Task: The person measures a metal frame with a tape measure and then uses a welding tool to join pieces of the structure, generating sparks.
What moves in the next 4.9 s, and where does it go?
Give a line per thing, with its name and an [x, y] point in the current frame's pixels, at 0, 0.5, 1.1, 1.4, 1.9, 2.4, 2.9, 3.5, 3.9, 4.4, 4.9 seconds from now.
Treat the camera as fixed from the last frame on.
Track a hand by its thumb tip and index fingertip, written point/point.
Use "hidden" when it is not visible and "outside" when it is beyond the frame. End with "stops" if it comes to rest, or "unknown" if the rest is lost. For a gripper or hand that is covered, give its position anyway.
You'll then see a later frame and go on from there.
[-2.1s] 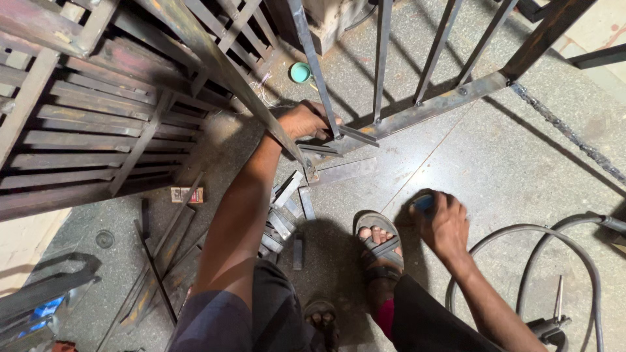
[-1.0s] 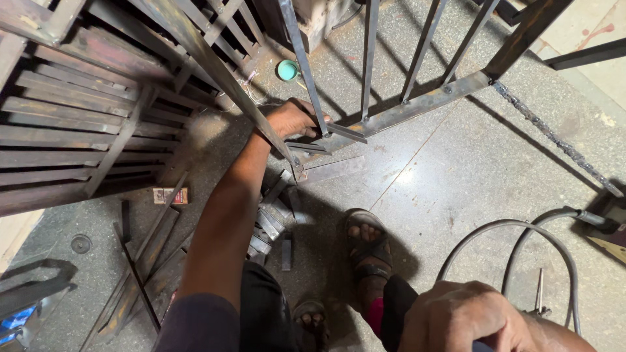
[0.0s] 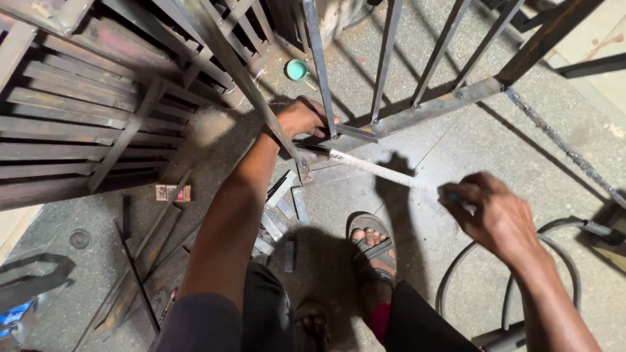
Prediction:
blue tape measure: [454, 197] [458, 173] [457, 166] [458, 165] [459, 164] [458, 163] [458, 164] [459, 163] [456, 164] [458, 165] [458, 177]
right hand: [446, 204]/[445, 193] [445, 176]/[450, 169] [446, 172]/[450, 165] [447, 170]/[450, 163] [445, 170]/[451, 163] [445, 171]/[450, 164] [447, 171]/[450, 164] [447, 170]/[450, 163] [444, 170]/[449, 163] [443, 170]/[449, 164] [447, 177]/[450, 171]

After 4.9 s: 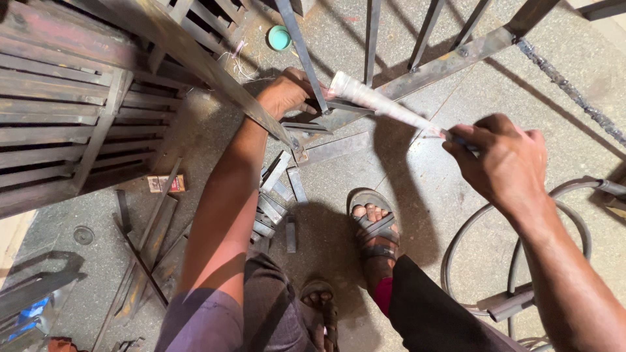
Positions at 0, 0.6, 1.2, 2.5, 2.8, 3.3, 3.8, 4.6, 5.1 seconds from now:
blue tape measure: [464, 143] [348, 238] [337, 228] [338, 226] [338, 226] [339, 227] [339, 227] [341, 227] [354, 224]
right hand: [452, 144]/[456, 137] [336, 219]/[341, 212] [329, 209]/[335, 210] [328, 203]/[334, 204] [328, 203]/[335, 203] [329, 205]/[336, 204] [329, 204]/[336, 204] [330, 204]/[337, 203] [341, 206]/[350, 204]

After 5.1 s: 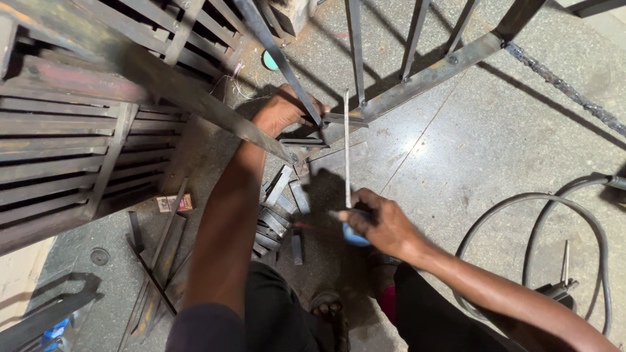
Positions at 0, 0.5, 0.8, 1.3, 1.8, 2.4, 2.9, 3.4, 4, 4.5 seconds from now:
blue tape measure: [356, 233] [429, 164] [430, 157] [434, 146] [431, 142] [431, 141] [429, 174] [417, 200] stops
black welding electrode holder with cable: [557, 296] [557, 296] [557, 296] [557, 296] [557, 296] [557, 296] [557, 296] [557, 296] [525, 320] [563, 272]
left hand: [323, 112]/[321, 111] [323, 108]/[319, 106] [324, 108]/[321, 107] [324, 108]/[318, 110] [325, 107]/[318, 107] [328, 107]/[320, 108] [328, 106]/[320, 108] [326, 100]/[320, 103] stops
right hand: [342, 216]/[352, 212] [440, 160]/[436, 164] [439, 149]/[436, 155] [437, 147]/[435, 147] [442, 140]/[439, 141] [446, 138]/[442, 140] [436, 163]/[427, 152] [567, 239]/[583, 236] [556, 297]/[538, 290] [557, 183]/[549, 161]

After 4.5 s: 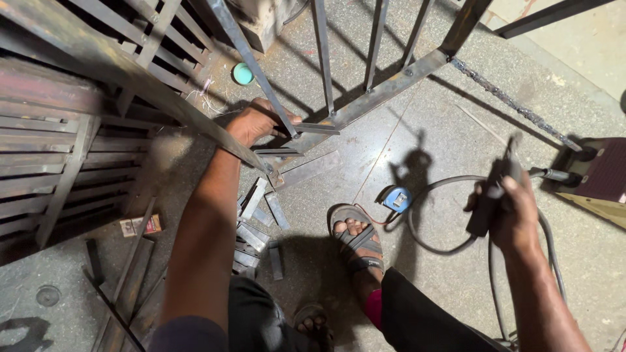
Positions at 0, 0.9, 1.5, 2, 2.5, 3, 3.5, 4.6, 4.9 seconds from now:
black welding electrode holder with cable: [495, 194] [427, 92] [430, 89] [429, 93] [424, 87] [424, 88] [387, 97] [336, 182] [339, 178]
right hand: [503, 182]/[495, 166] [422, 128]/[473, 68] [425, 125]/[479, 62] [424, 127]/[476, 61] [423, 123]/[475, 57] [425, 119]/[474, 53] [415, 132]/[461, 62] [362, 222]/[365, 155] [359, 207]/[365, 147]

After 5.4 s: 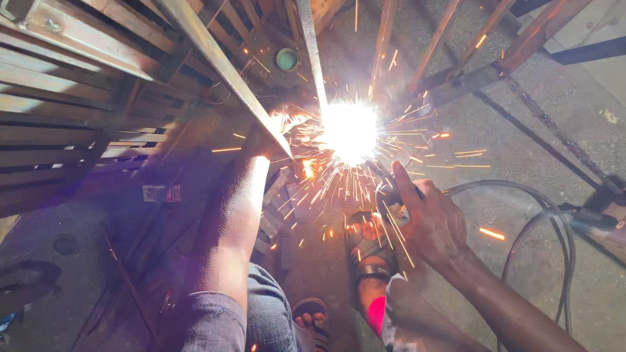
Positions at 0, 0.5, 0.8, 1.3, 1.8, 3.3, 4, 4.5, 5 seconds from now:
blue tape measure: [401, 215] [401, 215] [401, 215] [401, 215] [401, 215] [401, 215] [404, 223] [463, 320] hidden
black welding electrode holder with cable: [393, 196] [383, 202] [384, 204] [387, 206] [382, 212] [498, 262] [498, 256] stops
right hand: [380, 221]/[397, 164] [383, 240]/[394, 178] [378, 241]/[397, 178] [377, 235]/[397, 180] [376, 243]/[394, 186] [506, 264]/[511, 258] [413, 239]/[418, 207] [490, 322]/[423, 290] outside

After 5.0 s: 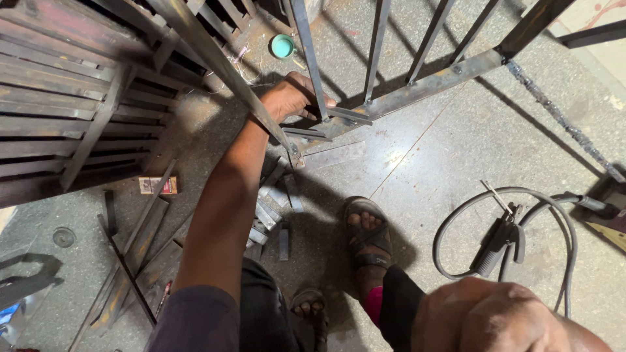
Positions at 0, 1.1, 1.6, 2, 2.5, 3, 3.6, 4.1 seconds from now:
blue tape measure: hidden [366, 216] [350, 210] [348, 208] [348, 207] [350, 207] [472, 138] [480, 107]
right hand: outside [354, 215]/[349, 202] [338, 208]/[334, 198] [337, 207]/[332, 200] [336, 205]/[332, 198] [339, 206]/[334, 198] [430, 175]/[430, 176] [433, 155]/[434, 153]

